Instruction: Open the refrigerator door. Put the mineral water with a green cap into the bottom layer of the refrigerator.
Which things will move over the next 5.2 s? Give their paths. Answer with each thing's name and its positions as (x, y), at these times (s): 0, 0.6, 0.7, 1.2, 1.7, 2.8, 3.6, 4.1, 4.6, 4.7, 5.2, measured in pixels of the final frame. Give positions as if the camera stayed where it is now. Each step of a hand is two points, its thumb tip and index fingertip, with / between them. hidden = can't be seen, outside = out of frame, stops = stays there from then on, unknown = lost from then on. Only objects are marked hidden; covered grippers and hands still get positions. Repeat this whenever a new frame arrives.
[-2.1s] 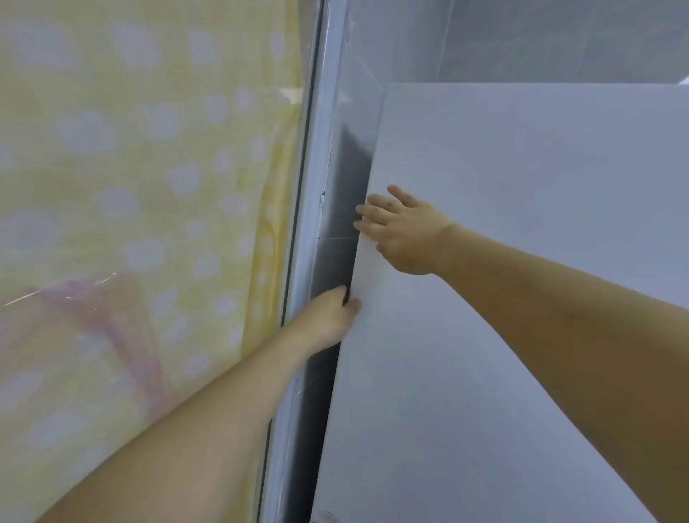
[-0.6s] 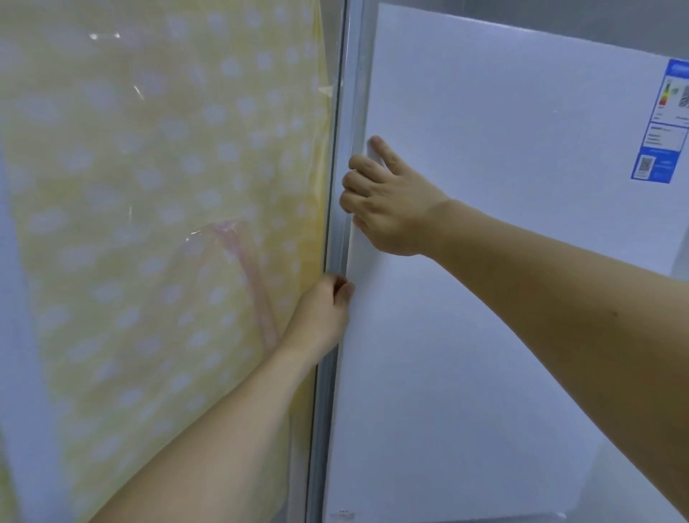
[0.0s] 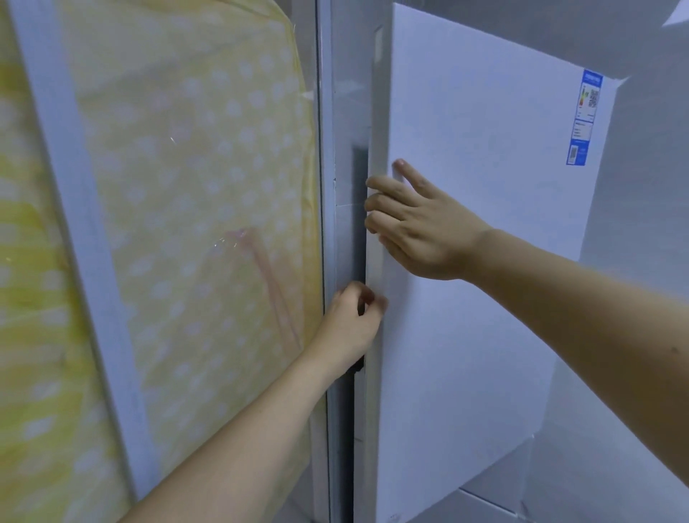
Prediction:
white refrigerator door: (490, 264) outside outside outside outside hidden hidden hidden hidden hidden hidden
left hand: (384, 292)/(378, 301) (638, 404)/(527, 343) outside/(552, 342) outside outside outside/(12, 469) unknown
right hand: (388, 223)/(384, 224) (653, 260)/(613, 249) outside/(659, 253) outside outside (217, 475)/(205, 357) unknown

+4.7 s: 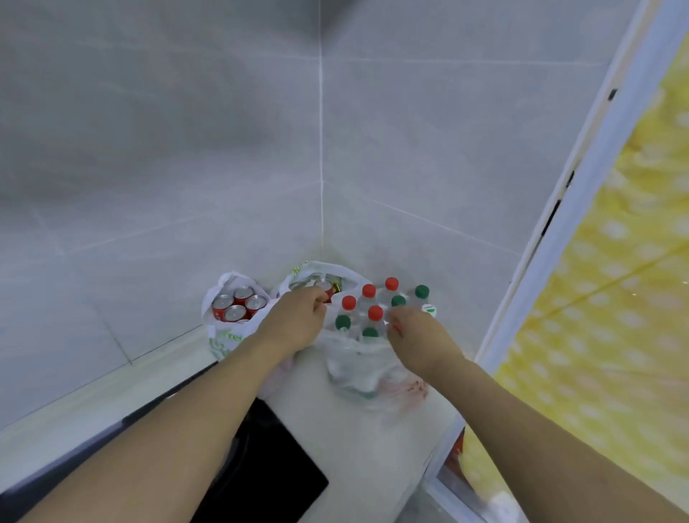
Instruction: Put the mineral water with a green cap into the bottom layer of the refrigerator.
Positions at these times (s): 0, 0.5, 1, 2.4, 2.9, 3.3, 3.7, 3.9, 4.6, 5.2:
green-capped water bottle: (342, 343) (342, 343) (342, 342) outside outside hidden hidden hidden hidden hidden
green-capped water bottle: (369, 354) (369, 354) (368, 353) outside hidden hidden hidden hidden hidden hidden
left hand: (319, 302)/(328, 305) (345, 324)/(344, 312) (355, 332)/(348, 324) outside unknown
right hand: (394, 322)/(389, 330) (379, 343)/(372, 335) (362, 343)/(369, 341) outside unknown

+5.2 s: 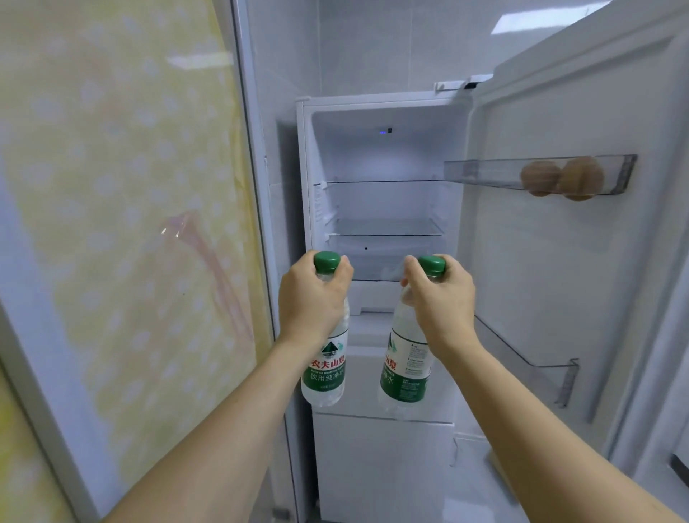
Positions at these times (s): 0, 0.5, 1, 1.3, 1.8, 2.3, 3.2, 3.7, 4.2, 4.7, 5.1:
green-capped water bottle: (325, 332) (333, 293) (348, 267) (340, 256) (346, 250) (351, 248) (348, 242) (347, 251) stops
green-capped water bottle: (411, 340) (396, 290) (395, 269) (381, 257) (375, 246) (375, 239) (371, 242) (363, 244) (361, 252) stops
left hand: (344, 258)/(339, 274) (346, 236)/(343, 248) (355, 223)/(355, 231) (348, 218)/(348, 225) (353, 220)/(352, 226) (358, 223)/(356, 231) (355, 235)/(351, 237) (351, 258)/(348, 249) (342, 276)/(342, 259) stops
right hand: (411, 258)/(412, 273) (397, 233)/(398, 244) (391, 226)/(394, 235) (381, 223)/(382, 229) (378, 220)/(379, 226) (377, 217)/(379, 224) (379, 232)/(383, 235) (366, 246)/(372, 239) (362, 265)/(367, 251) (365, 268)/(370, 258) (362, 264)/(370, 258)

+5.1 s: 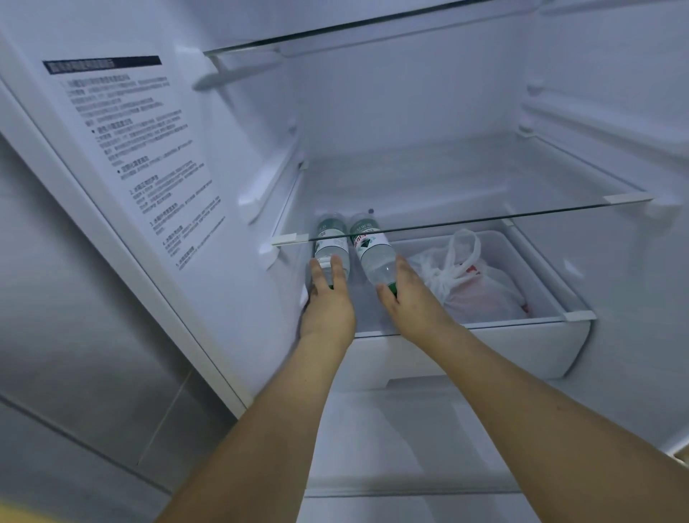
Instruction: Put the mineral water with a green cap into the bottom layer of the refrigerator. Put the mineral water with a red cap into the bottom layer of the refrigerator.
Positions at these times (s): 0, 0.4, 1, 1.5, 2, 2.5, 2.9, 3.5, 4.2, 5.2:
green-capped water bottle: (375, 252) (373, 247) (361, 249) (366, 249) (371, 255) (371, 255) (371, 255) (371, 255) hidden hidden
left hand: (334, 311)/(330, 255) (336, 305)/(330, 255) (340, 300)/(326, 249) (344, 299)/(320, 255) (340, 316)/(317, 280) (338, 311)/(317, 272) (388, 307)/(372, 268) (662, 378)/(632, 283) unknown
right hand: (378, 282)/(391, 257) (377, 277)/(388, 257) (360, 273)/(378, 244) (365, 281)/(372, 265) (395, 306)/(408, 274) (412, 309)/(431, 264) (484, 339)/(513, 281) outside unknown

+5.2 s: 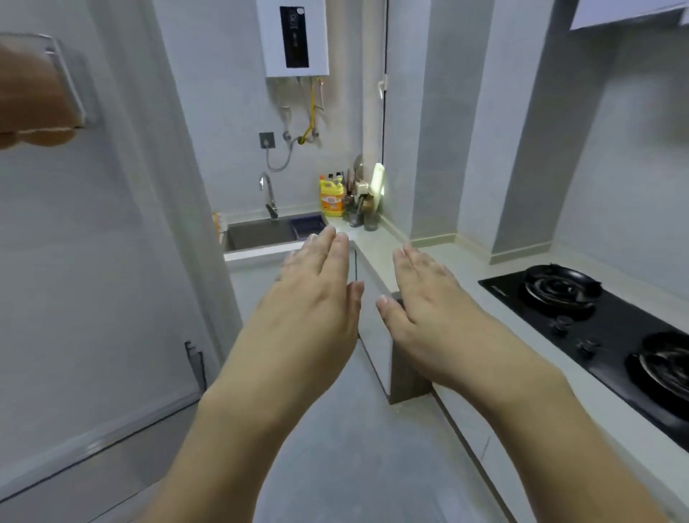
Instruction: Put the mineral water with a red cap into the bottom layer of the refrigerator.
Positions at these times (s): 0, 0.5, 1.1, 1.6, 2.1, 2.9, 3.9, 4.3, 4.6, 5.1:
red-capped water bottle: hidden hidden hidden outside outside outside outside outside outside (610, 247)
red-capped water bottle: hidden hidden hidden outside outside outside outside outside outside (678, 254)
left hand: (361, 270)/(344, 208) (671, 256)/(658, 202) outside outside outside outside outside outside outside (631, 193)/(622, 208)
right hand: (380, 286)/(397, 235) outside outside outside outside outside outside outside outside (679, 199)/(680, 213)

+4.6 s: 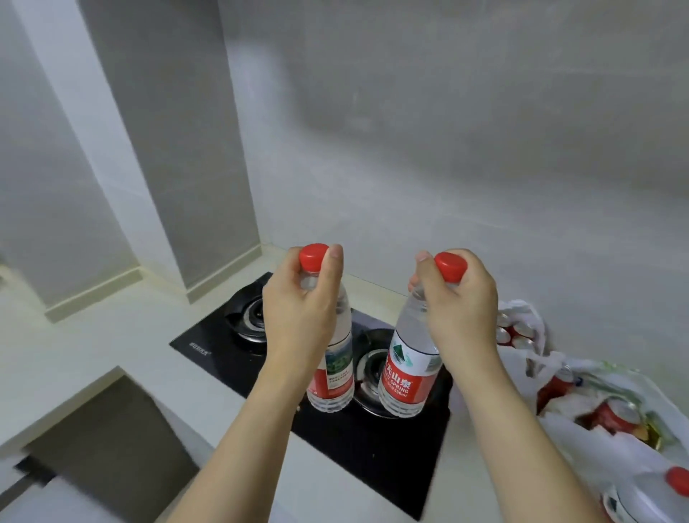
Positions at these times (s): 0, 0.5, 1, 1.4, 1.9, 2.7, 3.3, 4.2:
red-capped water bottle: (325, 331) (161, 402) outside hidden hidden hidden hidden hidden
red-capped water bottle: (419, 340) (275, 363) outside outside hidden hidden hidden hidden
left hand: (333, 243)/(334, 263) (135, 296)/(151, 316) outside unknown
right hand: (423, 250)/(426, 272) (245, 267)/(256, 289) outside outside unknown

